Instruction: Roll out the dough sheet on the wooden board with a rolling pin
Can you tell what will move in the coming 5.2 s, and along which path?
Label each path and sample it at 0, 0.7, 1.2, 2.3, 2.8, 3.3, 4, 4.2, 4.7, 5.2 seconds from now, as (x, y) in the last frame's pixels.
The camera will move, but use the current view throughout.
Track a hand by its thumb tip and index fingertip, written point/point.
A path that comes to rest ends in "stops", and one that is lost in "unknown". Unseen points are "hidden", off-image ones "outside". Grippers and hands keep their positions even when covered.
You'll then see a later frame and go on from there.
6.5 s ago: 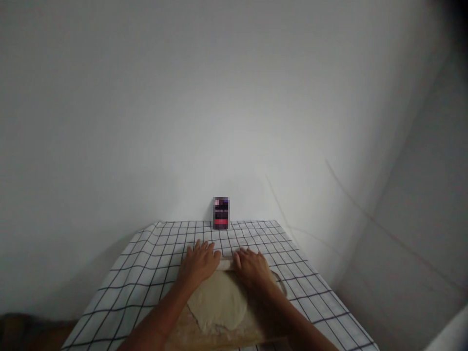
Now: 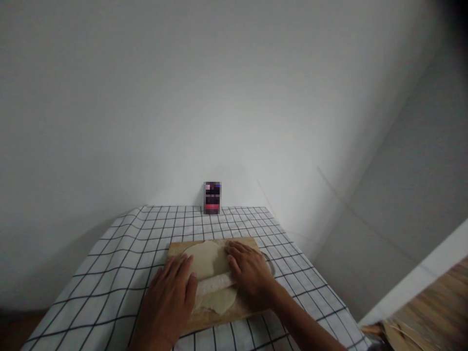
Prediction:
pale wooden rolling pin: (214, 284) (208, 267) (209, 267) (212, 269) (211, 265) (217, 277) (212, 261) (209, 257) (204, 255) (211, 261)
left hand: (192, 280)/(194, 261) (188, 254)/(195, 247) (188, 255)/(194, 247) (188, 262)/(193, 249) (190, 262)/(195, 249) (195, 262)/(199, 251) (196, 254)/(199, 246) (194, 250)/(197, 246) (190, 240)/(189, 240) (195, 252)/(190, 240)
right hand: (230, 257)/(223, 251) (215, 230)/(217, 235) (216, 233)/(217, 236) (222, 240)/(218, 241) (217, 238)/(212, 240) (234, 267)/(226, 257) (219, 231)/(221, 241) (212, 231)/(217, 240) (210, 231)/(214, 234) (224, 243)/(223, 243)

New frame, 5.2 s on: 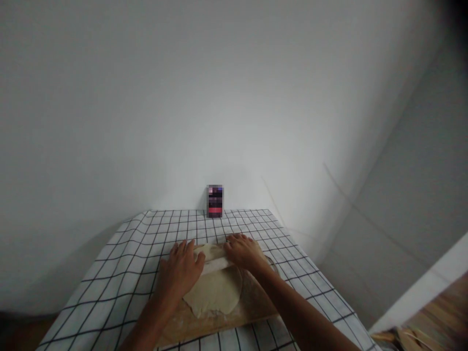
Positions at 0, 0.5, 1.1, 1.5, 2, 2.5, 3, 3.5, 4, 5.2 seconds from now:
pale wooden rolling pin: (215, 265) (220, 297) (218, 268) (211, 255) (212, 258) (217, 268) (217, 302) (219, 286) (222, 287) (225, 302)
left hand: (198, 256)/(194, 244) (200, 284)/(199, 263) (202, 257)/(201, 248) (197, 235)/(195, 242) (196, 239)/(195, 244) (197, 259)/(197, 250) (196, 317)/(203, 284) (200, 262)/(206, 242) (199, 281)/(200, 256) (208, 296)/(208, 267)
right hand: (227, 246)/(226, 247) (236, 300)/(233, 279) (225, 241)/(225, 244) (218, 227)/(221, 232) (223, 234)/(224, 237) (227, 244)/(229, 248) (241, 292)/(235, 285) (241, 276)/(236, 267) (240, 264)/(234, 256) (244, 286)/(238, 273)

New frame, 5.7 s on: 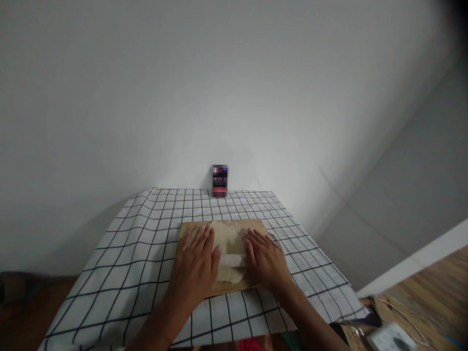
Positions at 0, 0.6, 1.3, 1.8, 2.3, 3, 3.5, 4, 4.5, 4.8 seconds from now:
pale wooden rolling pin: (231, 260) (232, 259) (227, 238) (221, 224) (219, 224) (225, 238) (226, 258) (253, 232) (277, 213) (276, 213)
left hand: (218, 254)/(216, 235) (224, 249)/(221, 232) (222, 224)/(220, 222) (222, 205)/(215, 215) (218, 209)/(214, 215) (213, 226)/(211, 218) (215, 263)/(217, 243) (187, 260)/(190, 242) (200, 235)/(197, 232) (214, 244)/(210, 237)
right hand: (248, 247)/(242, 239) (246, 238)/(241, 235) (233, 223)/(232, 228) (225, 205)/(231, 213) (229, 207)/(230, 214) (236, 231)/(231, 231) (241, 253)/(236, 244) (268, 247)/(265, 244) (282, 227)/(275, 235) (282, 226)/(274, 234)

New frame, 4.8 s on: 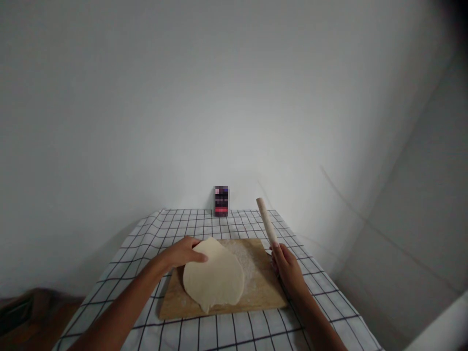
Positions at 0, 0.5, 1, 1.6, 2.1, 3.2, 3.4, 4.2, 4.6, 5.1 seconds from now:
pale wooden rolling pin: (270, 231) (269, 230) (268, 230) (267, 231) (268, 231) (267, 233) (262, 234) (229, 270) (224, 250) (227, 254)
round flat dough sheet: (214, 274) (213, 247) (218, 258) (225, 266) (227, 268) (223, 268) stops
left hand: (208, 260)/(207, 254) (205, 231)/(206, 236) (218, 275)/(230, 276) (236, 263)/(235, 245) (232, 261)/(232, 245) (239, 261)/(241, 248) (239, 286)/(248, 269) (216, 263)/(216, 249) (214, 233)/(213, 235) (215, 242)/(215, 237)
right hand: (275, 244)/(270, 253) (273, 244)/(270, 254) (273, 245)/(270, 255) (272, 245)/(270, 254) (273, 246)/(268, 253) (271, 246)/(269, 256) (268, 248)/(268, 259) (245, 263)/(243, 256) (233, 229)/(235, 238) (241, 245)/(237, 243)

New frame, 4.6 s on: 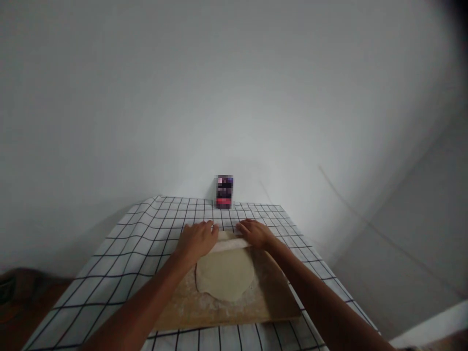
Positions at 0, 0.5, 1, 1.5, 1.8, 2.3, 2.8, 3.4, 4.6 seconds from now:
pale wooden rolling pin: (226, 246) (230, 251) (229, 247) (224, 237) (229, 245) (231, 269) (230, 248) (230, 271) (230, 265)
left hand: (216, 228)/(214, 228) (217, 238)/(216, 231) (217, 231)/(216, 231) (215, 215)/(210, 222) (215, 230)/(213, 226) (216, 277)/(217, 252) (215, 236)/(213, 226) (217, 281)/(219, 257) (213, 251)/(213, 235)
right hand: (237, 224)/(238, 233) (247, 242)/(241, 240) (240, 228)/(240, 224) (236, 217)/(236, 217) (245, 232)/(244, 223) (253, 268)/(249, 252) (244, 231)/(240, 225) (251, 263)/(249, 245) (248, 248)/(244, 244)

